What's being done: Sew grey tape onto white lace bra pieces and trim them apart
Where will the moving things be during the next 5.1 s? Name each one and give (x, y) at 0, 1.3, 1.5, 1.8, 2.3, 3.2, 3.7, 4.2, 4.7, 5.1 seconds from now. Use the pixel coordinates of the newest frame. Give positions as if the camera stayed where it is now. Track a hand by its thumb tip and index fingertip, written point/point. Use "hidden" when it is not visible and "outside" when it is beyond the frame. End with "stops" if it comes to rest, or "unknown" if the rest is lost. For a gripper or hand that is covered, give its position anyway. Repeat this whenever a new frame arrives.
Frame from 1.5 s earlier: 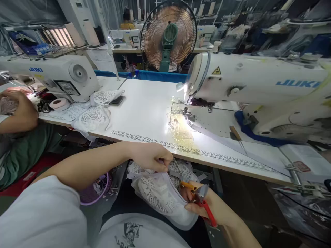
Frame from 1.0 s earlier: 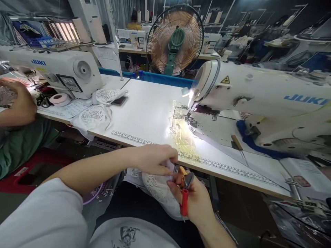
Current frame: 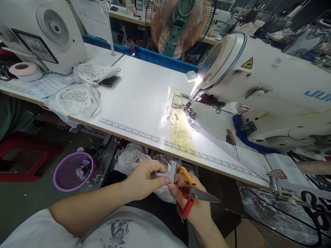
red and orange handled scissors: (190, 193) (191, 187) (189, 192) (187, 193) (187, 196) (188, 196) (188, 196) (190, 190) (188, 183) (182, 175)
white lace bra with grey tape: (165, 189) (167, 185) (167, 185) (167, 186) (166, 186) (168, 186) (169, 186) (170, 183) (169, 184) (167, 182)
left hand: (169, 179)/(166, 179) (167, 176)/(159, 177) (166, 176)/(158, 177) (167, 176)/(158, 177) (169, 177)/(161, 177) (169, 178)/(162, 177) (171, 177)/(161, 176) stops
right hand: (170, 186)/(179, 189) (178, 194)/(181, 187) (183, 200)/(194, 197) (178, 201)/(194, 198) (178, 207)/(192, 204) (178, 214)/(195, 207) (179, 200)/(197, 206) (178, 192)/(189, 193) (173, 183)/(179, 179) (169, 175)/(173, 175)

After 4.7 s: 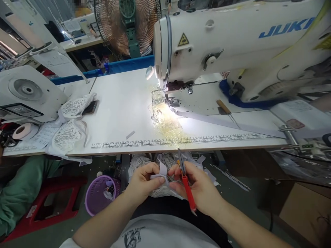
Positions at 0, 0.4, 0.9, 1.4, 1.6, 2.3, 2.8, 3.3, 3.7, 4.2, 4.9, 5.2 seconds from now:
red and orange handled scissors: (185, 179) (178, 172) (179, 170) (196, 179) (198, 185) (198, 188) (198, 189) (199, 190) (198, 191) (197, 189) (184, 186) (182, 180)
left hand: (166, 179)/(157, 181) (166, 178)/(157, 181) (166, 175)/(160, 176) (165, 174)/(159, 174) (167, 176)/(160, 175) (169, 179)/(162, 178) (170, 178)/(162, 176) (171, 179)/(162, 177) (171, 178)/(163, 176) (171, 178)/(163, 177) (169, 176)/(158, 177) (166, 180)/(159, 180)
right hand: (169, 185)/(177, 177) (164, 177)/(171, 175) (161, 178)/(172, 173) (187, 187)/(200, 185) (194, 197)/(208, 191) (195, 200)/(207, 191) (194, 202)/(207, 194) (193, 199)/(207, 195) (192, 194)/(207, 196) (191, 198)/(204, 193) (167, 186)/(178, 182) (164, 183)/(175, 183)

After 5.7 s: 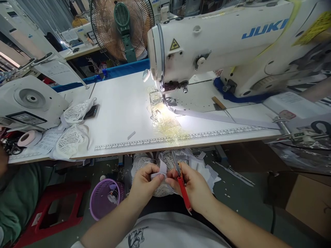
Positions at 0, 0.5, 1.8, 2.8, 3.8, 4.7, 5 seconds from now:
red and orange handled scissors: (180, 180) (185, 188) (202, 189) (207, 170) (216, 128) stops
white lace bra with grey tape: (164, 187) (163, 183) (162, 187) (163, 181) (164, 181) (145, 192) (143, 188)
left hand: (165, 175)/(161, 177) (150, 167)/(148, 170) (128, 167)/(126, 165) (128, 165)/(124, 163) (128, 167)/(126, 167) (120, 184)/(121, 182) (120, 185)/(120, 182)
right hand: (164, 181)/(174, 179) (181, 189)/(184, 189) (194, 187)/(196, 191) (200, 169)/(201, 165) (214, 133)/(216, 132) (153, 194)/(150, 193) (155, 191)/(152, 191)

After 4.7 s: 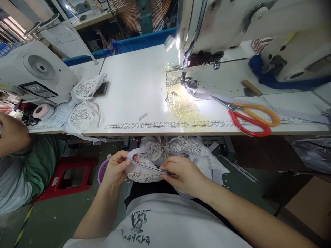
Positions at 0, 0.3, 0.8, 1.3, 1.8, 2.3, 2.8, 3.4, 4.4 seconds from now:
white lace bra with grey tape: (155, 171) (154, 167) (154, 167) (172, 170) (175, 167) (172, 164) (171, 164) (177, 165) (185, 173)
left hand: (131, 161)/(131, 159) (131, 161)/(130, 159) (133, 154)/(132, 152) (167, 173)/(170, 170) (157, 157)/(157, 159) (154, 154)/(153, 155) (151, 160)/(150, 162) (149, 161)/(150, 164) unknown
right hand: (162, 174)/(159, 172) (165, 171)/(161, 171) (163, 170)/(161, 172) (170, 171)/(169, 168) (200, 160)/(192, 157) (196, 161)/(196, 156) (190, 147)/(190, 148) (202, 156)/(208, 154) (214, 176)/(209, 171)

